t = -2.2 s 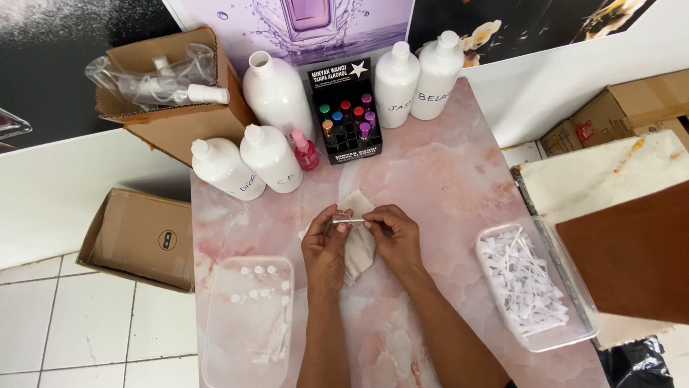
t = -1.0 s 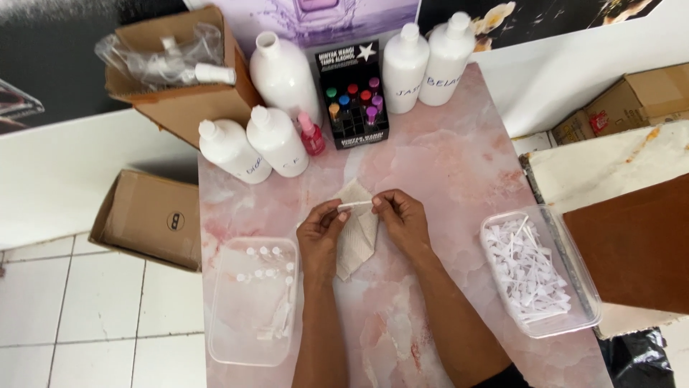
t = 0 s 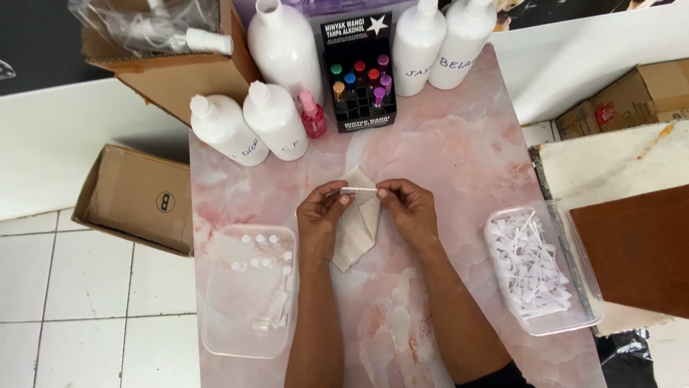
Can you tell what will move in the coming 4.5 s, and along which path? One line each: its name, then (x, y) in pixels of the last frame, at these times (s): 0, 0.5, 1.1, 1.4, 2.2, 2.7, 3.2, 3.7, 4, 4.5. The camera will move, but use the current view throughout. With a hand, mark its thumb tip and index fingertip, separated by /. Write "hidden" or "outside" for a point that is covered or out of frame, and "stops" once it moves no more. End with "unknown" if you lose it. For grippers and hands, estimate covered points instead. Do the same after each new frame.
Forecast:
white cotton swab: (363, 190) (363, 189) (363, 193) (366, 197) (364, 197) (363, 196) (363, 195) (367, 193) (361, 196) (376, 184)
left hand: (349, 195)/(344, 182) (349, 197)/(344, 184) (348, 199)/(344, 188) (353, 205)/(343, 189) (350, 200)/(342, 179) (360, 198)/(347, 183) (354, 197)/(343, 181) (359, 197)/(349, 182) (352, 196)/(345, 183) (328, 187)/(327, 182)
right hand: (381, 190)/(378, 187) (380, 188)/(376, 183) (381, 186)/(377, 189) (374, 201)/(372, 195) (370, 198)/(363, 197) (369, 198)/(362, 198) (367, 201)/(365, 197) (376, 191)/(371, 188) (369, 199)/(366, 197) (387, 189)/(381, 188)

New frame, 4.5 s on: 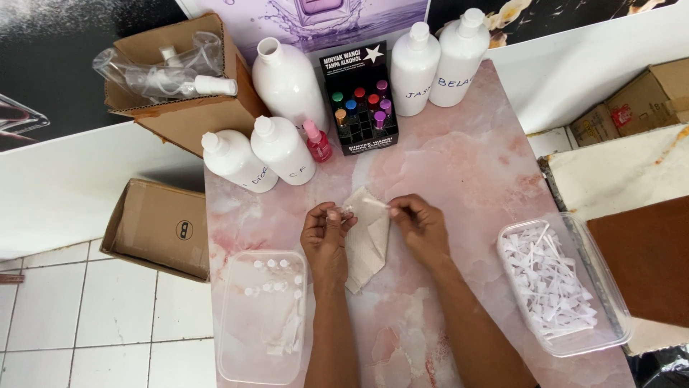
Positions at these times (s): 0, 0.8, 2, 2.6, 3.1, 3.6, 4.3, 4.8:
white cotton swab: (380, 205) (374, 210) (405, 192) (399, 198) (378, 206) (367, 217) (361, 222) (365, 216)
small clear glass vial: (343, 211) (344, 210) (348, 209) (366, 215) (357, 211) (353, 214) stops
left hand: (333, 210)/(332, 205) (336, 207)/(337, 203) (343, 210)/(340, 202) (362, 216)/(358, 206) (358, 216)/(345, 198) (358, 218)/(343, 206) (358, 220)/(346, 213) (355, 221)/(343, 202)
right hand: (391, 209)/(385, 208) (386, 212)/(381, 211) (396, 204)/(408, 183) (393, 206)/(415, 174) (388, 206)/(389, 201) (371, 219)/(369, 216) stops

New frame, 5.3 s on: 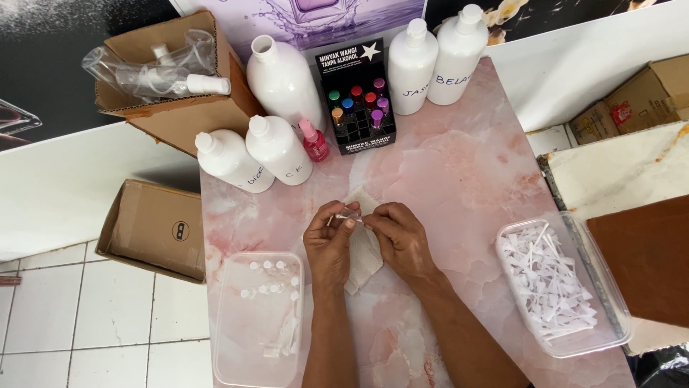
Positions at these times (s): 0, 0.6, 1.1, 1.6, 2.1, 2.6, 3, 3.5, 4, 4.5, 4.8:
white cotton swab: (356, 219) (360, 216) (383, 212) (384, 212) (392, 210) (389, 204) (390, 207) (400, 234) (409, 261) (414, 279) (417, 286)
small clear glass vial: (347, 217) (340, 210) (372, 220) (371, 225) (364, 226) (352, 234) (355, 241) hidden hidden hidden hidden
left hand: (356, 219)/(344, 203) (341, 213)/(333, 196) (380, 225)/(370, 207) (383, 229)/(378, 216) (372, 231)/(368, 218) (358, 238)/(353, 225) (363, 242)/(357, 232) (368, 245)/(353, 231) (409, 287)/(413, 288) (410, 295)/(413, 294) (417, 298)/(417, 296)
right hand: (370, 219)/(361, 222) (370, 221)/(366, 221) (385, 206)/(388, 203) (383, 206)/(383, 201) (390, 200)/(391, 194) (387, 206)/(385, 194) (387, 206)/(385, 197) (397, 237)/(398, 228) (410, 265)/(408, 262) (416, 284)/(419, 281) (425, 290)/(424, 287)

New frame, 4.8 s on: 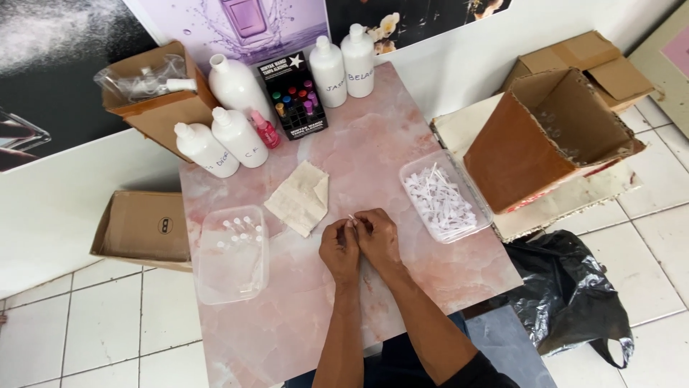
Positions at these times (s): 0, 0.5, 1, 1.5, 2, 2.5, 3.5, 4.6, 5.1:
small white vial stopper: hidden hidden hidden (390, 196) (336, 207) (318, 192) (300, 177) hidden hidden
left hand: (349, 222)/(349, 221) (427, 203)/(426, 190) (428, 206)/(429, 191) (386, 202)/(391, 197) (311, 223)/(315, 216) (282, 190)/(286, 183) (310, 189)/(301, 186) stops
right hand: (356, 218)/(355, 216) (430, 195)/(428, 188) (433, 201)/(425, 196) (388, 204)/(395, 184) (338, 202)/(338, 195) (321, 193)/(320, 183) (299, 175)/(298, 171) (297, 183)/(293, 183) (295, 184)/(291, 184)

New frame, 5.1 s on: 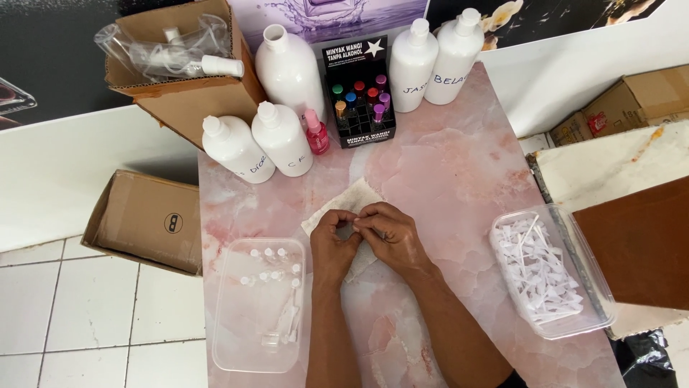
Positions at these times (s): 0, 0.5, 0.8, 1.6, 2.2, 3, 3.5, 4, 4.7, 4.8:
small clear glass vial: (352, 226) (349, 228) (350, 229) (305, 255) (232, 310) (247, 307) hidden hidden hidden hidden
small white vial stopper: hidden hidden hidden (307, 251) (234, 302) (247, 302) hidden hidden hidden hidden
left hand: (362, 229)/(357, 220) (363, 230)/(355, 207) (365, 229)/(356, 203) (260, 320)/(248, 308) (220, 330)/(225, 308) (236, 318)/(239, 304) (233, 324)/(241, 311) (212, 331)/(222, 312) (238, 328)/(248, 316) (243, 330)/(253, 312)
right hand: (355, 224)/(350, 226) (357, 226)/(354, 226) (355, 226)/(352, 227) (299, 255)/(306, 252) (247, 300)/(231, 293) (257, 307)/(256, 306) (275, 334)/(273, 332) (275, 336)/(275, 335) (287, 313)/(289, 322) (285, 310)/(288, 323)

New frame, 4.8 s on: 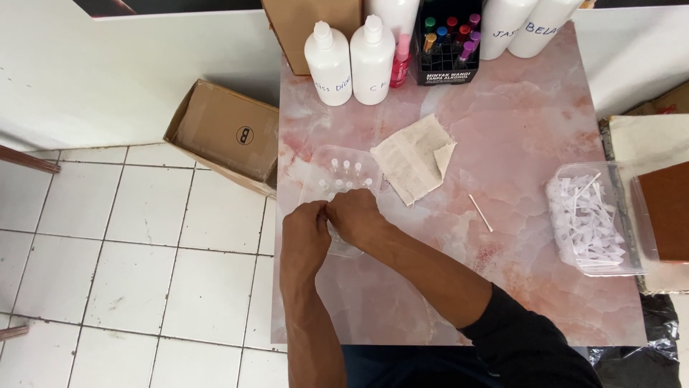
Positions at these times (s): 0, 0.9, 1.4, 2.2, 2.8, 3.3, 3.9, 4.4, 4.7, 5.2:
left hand: (322, 218)/(330, 207) (334, 233)/(337, 235) (344, 239)/(346, 240) (352, 225)/(357, 215) (358, 222)/(360, 212) (359, 217)/(360, 205) (355, 216)/(358, 203) (356, 214)/(361, 201) (485, 221)/(492, 214) outside
right hand: (347, 219)/(350, 228) (356, 206)/(363, 217) (371, 203)/(371, 210) (374, 204)/(376, 211) (367, 213)/(369, 219) (368, 201)/(367, 208) (371, 211)/(369, 216) (381, 208)/(375, 210) (482, 219)/(477, 219) outside

